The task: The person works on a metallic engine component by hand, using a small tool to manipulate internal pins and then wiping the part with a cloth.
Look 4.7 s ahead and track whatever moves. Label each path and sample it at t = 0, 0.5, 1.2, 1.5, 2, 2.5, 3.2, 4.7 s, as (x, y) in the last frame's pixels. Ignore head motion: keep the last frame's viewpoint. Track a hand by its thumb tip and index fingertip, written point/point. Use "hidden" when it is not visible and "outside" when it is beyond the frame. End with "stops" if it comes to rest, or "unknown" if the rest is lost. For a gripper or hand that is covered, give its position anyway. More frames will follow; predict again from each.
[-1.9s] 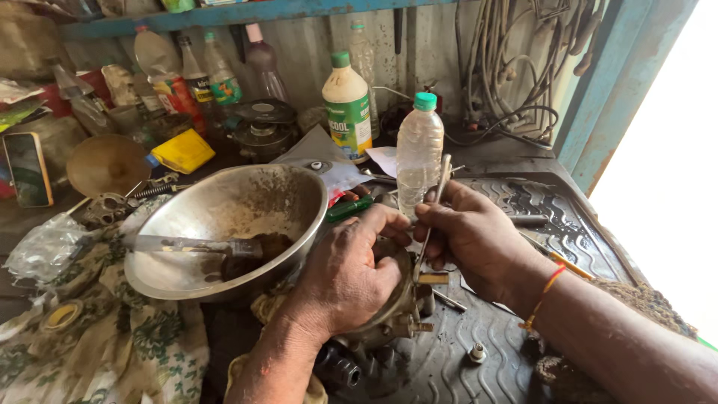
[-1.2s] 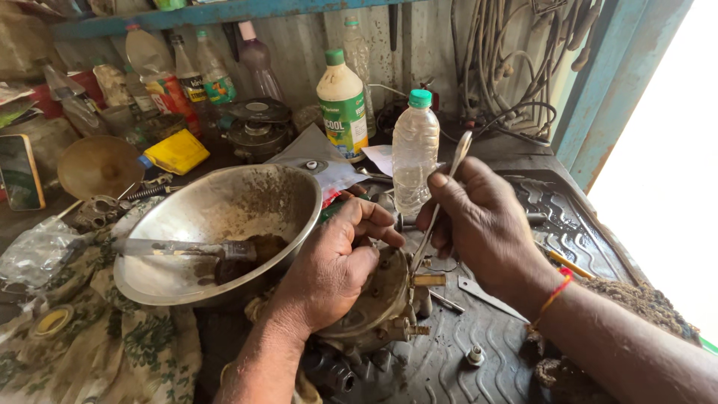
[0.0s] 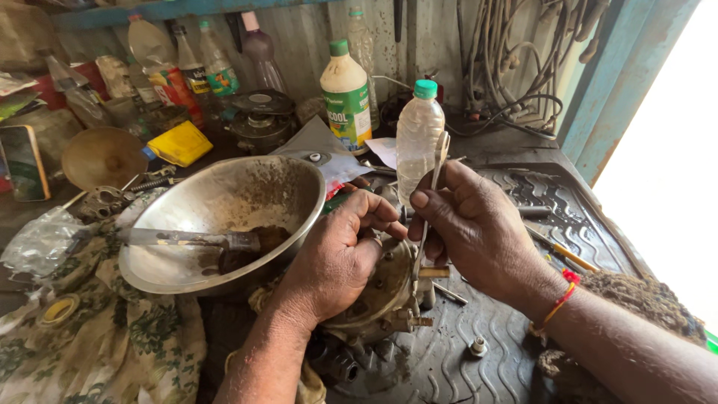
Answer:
steel open-ended wrench: (427, 211) (445, 196) (420, 210) (400, 258) (445, 194) (431, 203) (444, 197) (442, 213)
right hand: (419, 197)/(414, 200) (430, 189)/(428, 196) (405, 216)/(410, 213) (392, 281)/(409, 265) (428, 183)/(434, 194) (420, 183)/(417, 193) (432, 179)/(432, 188) (439, 192)/(433, 203)

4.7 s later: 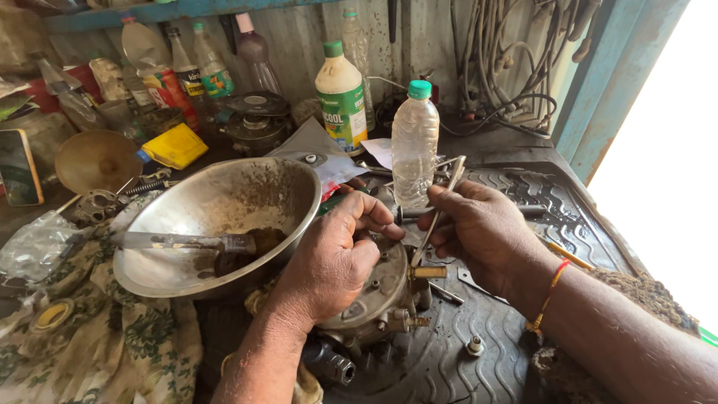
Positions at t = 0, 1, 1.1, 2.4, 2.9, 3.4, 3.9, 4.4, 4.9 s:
steel open-ended wrench: (439, 211) (444, 207) (442, 212) (454, 190) (439, 212) (430, 205) (435, 246) (436, 260) (438, 258)
right hand: (435, 190)/(429, 202) (438, 184)/(430, 198) (435, 190)/(429, 203) (442, 176)/(436, 183) (433, 187)/(427, 194) (411, 224)/(409, 218) (411, 265)/(451, 264) (419, 295)/(452, 266) (431, 295)/(463, 270)

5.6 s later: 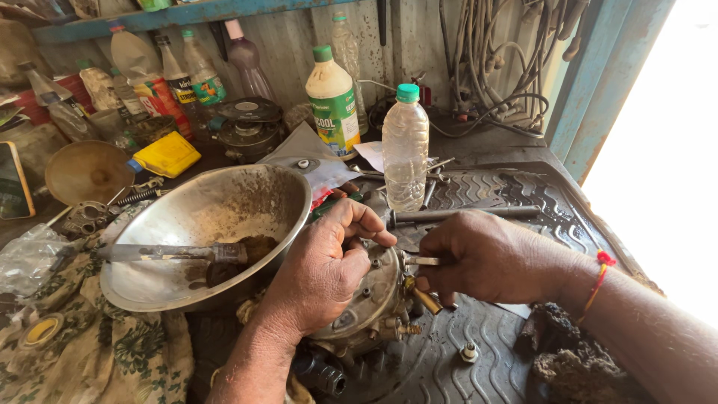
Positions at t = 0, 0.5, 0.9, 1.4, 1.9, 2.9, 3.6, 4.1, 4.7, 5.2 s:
steel open-ended wrench: (432, 261) (423, 269) (447, 199) (457, 190) (469, 193) (488, 244) (461, 296) stops
small brass tube fitting: (426, 301) (432, 312) (424, 237) (434, 204) (420, 194) (392, 173) (378, 189) (377, 168) (375, 170) (402, 196)
left hand: (362, 248)/(375, 235) (361, 248)/(375, 233) (372, 248)/(383, 229) (459, 236)/(443, 205) (460, 223)/(448, 189) (374, 154)/(383, 174) (372, 157)/(388, 156) (375, 160)/(387, 145) (362, 161)/(369, 176) (386, 175)/(385, 184)
right hand: (412, 286)/(432, 288) (403, 303)/(411, 280) (424, 221)/(417, 228) (433, 203)/(424, 204) (436, 205)/(427, 202) (454, 188)/(441, 188) (548, 213)/(542, 211) (524, 242)/(533, 235) (420, 199)/(416, 194) (428, 214)/(429, 213)

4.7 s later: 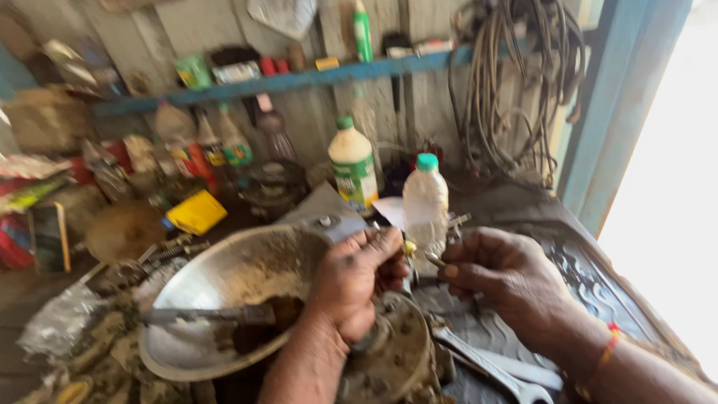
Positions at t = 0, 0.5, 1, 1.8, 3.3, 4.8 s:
small brass tube fitting: (404, 244) (428, 268) (443, 269) (425, 264) (433, 266) (452, 267)
left hand: (391, 233)/(398, 246) (414, 246)/(412, 254) (430, 261)/(424, 265) (433, 268)/(425, 246) (442, 275)/(429, 214) (444, 272)/(441, 259)
right hand: (447, 269)/(443, 263) (454, 283)/(455, 281) (463, 263)/(455, 242) (459, 273)/(444, 274) (480, 268)/(453, 239) (468, 272)/(464, 262)

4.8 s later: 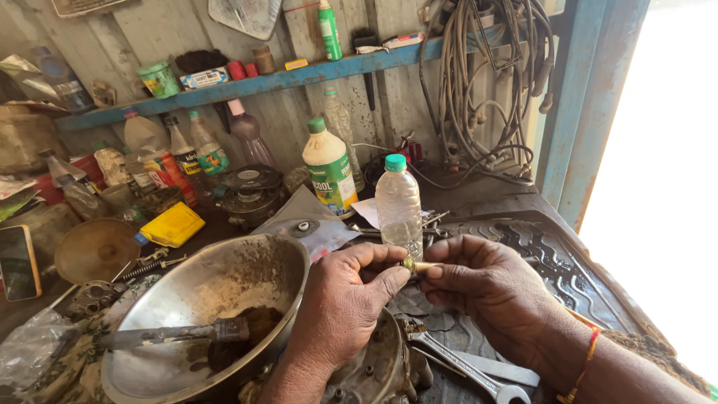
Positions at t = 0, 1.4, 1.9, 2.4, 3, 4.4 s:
small brass tube fitting: (418, 266) (348, 217) (351, 221) (342, 228) (338, 236) (443, 265)
stained tan rag: hidden outside hidden hidden outside (557, 296)
left hand: (408, 273)/(406, 259) (314, 220)/(332, 236) (319, 221)/(334, 236) (317, 228)/(331, 242) (305, 238)/(314, 248) (430, 248)/(427, 267)
right hand: (436, 269)/(432, 259) (384, 397)/(375, 367) outside unknown

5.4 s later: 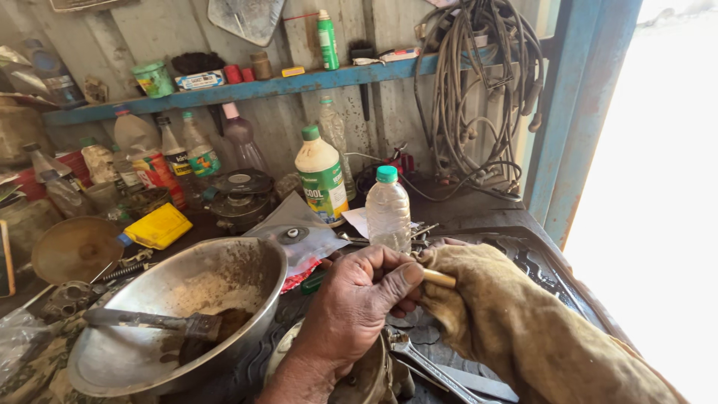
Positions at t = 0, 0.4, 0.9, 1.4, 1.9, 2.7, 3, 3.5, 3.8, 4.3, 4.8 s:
small brass tube fitting: (436, 277) (414, 264) (416, 263) (400, 253) (403, 286) (399, 270) (410, 268) (407, 271) (417, 265) (411, 269) (418, 282)
stained tan rag: (527, 325) (529, 331) (525, 329) (519, 334) (525, 337) (519, 335) (526, 340) stops
left hand: (418, 268)/(421, 276) (410, 264)/(412, 269) (406, 260)/(412, 250) (401, 256)/(408, 252) (413, 283)/(414, 249) (395, 249)/(391, 263) (402, 255)/(393, 265) (401, 261)/(394, 268) (408, 264)/(398, 271) (406, 274)/(396, 271) (420, 292)/(415, 270)
right hand: (418, 299)/(424, 298) (422, 273)/(419, 269) (424, 284)/(422, 274) (420, 285)/(417, 287) (410, 301)/(408, 295) (415, 291)/(405, 290) (423, 266)/(411, 263) (416, 307)/(408, 293) (418, 288)/(422, 287) (427, 271)/(425, 286) (424, 292)/(425, 284)

